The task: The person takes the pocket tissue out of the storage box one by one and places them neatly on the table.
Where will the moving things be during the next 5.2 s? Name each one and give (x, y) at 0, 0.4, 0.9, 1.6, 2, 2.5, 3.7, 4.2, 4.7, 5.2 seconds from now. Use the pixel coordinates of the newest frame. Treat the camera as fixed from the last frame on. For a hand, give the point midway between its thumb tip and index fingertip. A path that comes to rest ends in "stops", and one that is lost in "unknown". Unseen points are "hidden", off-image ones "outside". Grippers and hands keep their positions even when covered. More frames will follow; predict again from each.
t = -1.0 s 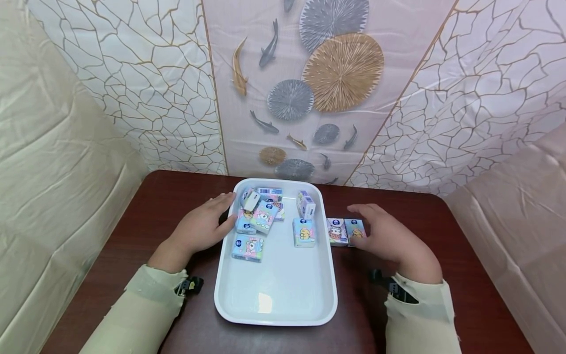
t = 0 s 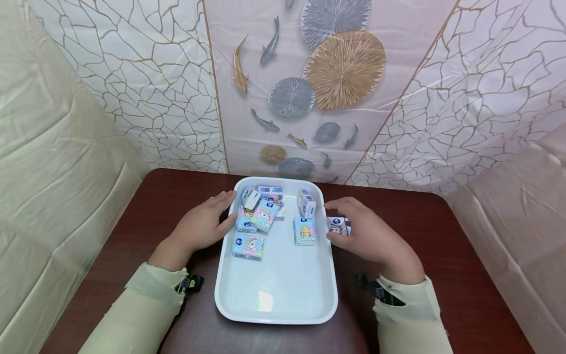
blue and pink pocket tissue pack: (264, 213) (264, 213) (264, 213) (264, 213) (264, 213) (262, 214) (271, 219) (278, 217) (289, 215) (302, 216)
right hand: (331, 220) (312, 223) (294, 224) (281, 215) (276, 214) (272, 215) (282, 211) (288, 209) (298, 211) (311, 212)

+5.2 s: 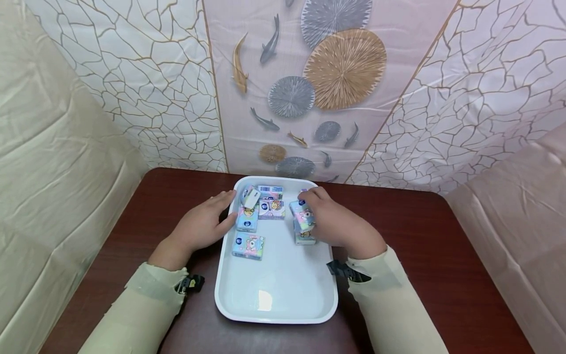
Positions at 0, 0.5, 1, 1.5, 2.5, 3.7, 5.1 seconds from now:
blue and pink pocket tissue pack: (302, 215) (329, 218) (341, 222) (356, 224) (373, 226) stops
right hand: (311, 211) (334, 215) (351, 219) (364, 222) (380, 225) (381, 228) (374, 228)

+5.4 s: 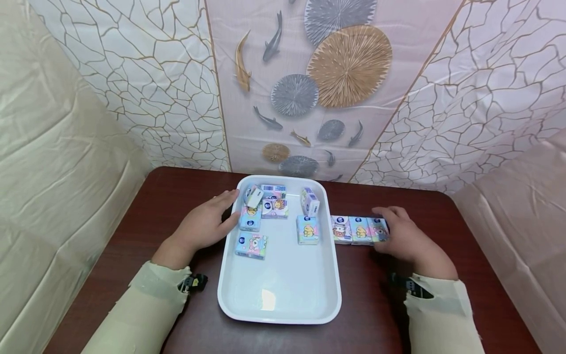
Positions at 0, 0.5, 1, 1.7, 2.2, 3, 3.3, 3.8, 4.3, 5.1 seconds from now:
right hand: (376, 225) (371, 219) (350, 227) (317, 245) (303, 254) (293, 255) (289, 254) (282, 253) (275, 245) (266, 234)

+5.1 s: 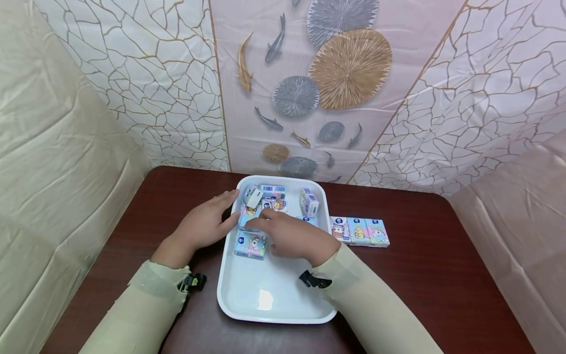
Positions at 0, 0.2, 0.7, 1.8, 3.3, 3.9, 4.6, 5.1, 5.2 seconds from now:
blue and pink pocket tissue pack: (250, 245) (250, 245) (250, 245) (251, 246) (259, 252) (258, 257) (259, 258) (263, 255) (264, 254)
right hand: (266, 234) (266, 235) (261, 237) (258, 240) (268, 246) (268, 252) (268, 254) (271, 252) (272, 250)

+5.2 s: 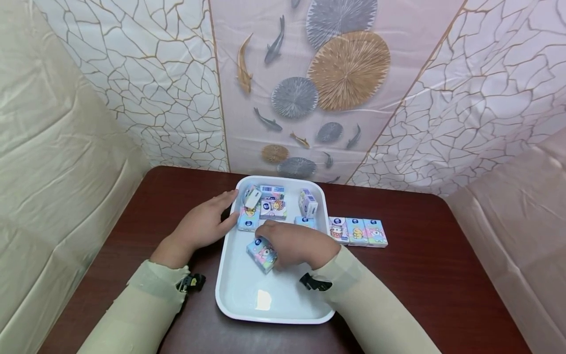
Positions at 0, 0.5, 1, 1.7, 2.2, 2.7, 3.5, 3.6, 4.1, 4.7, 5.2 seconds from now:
blue and pink pocket tissue pack: (263, 254) (269, 251) (279, 251) (304, 243) (326, 242) (338, 241) (366, 235) (369, 233) (385, 230) (395, 230) (396, 232)
right hand: (271, 250) (277, 246) (287, 247) (310, 241) (328, 239) (343, 238) (372, 232) (376, 231) (390, 229) (399, 229) (401, 230)

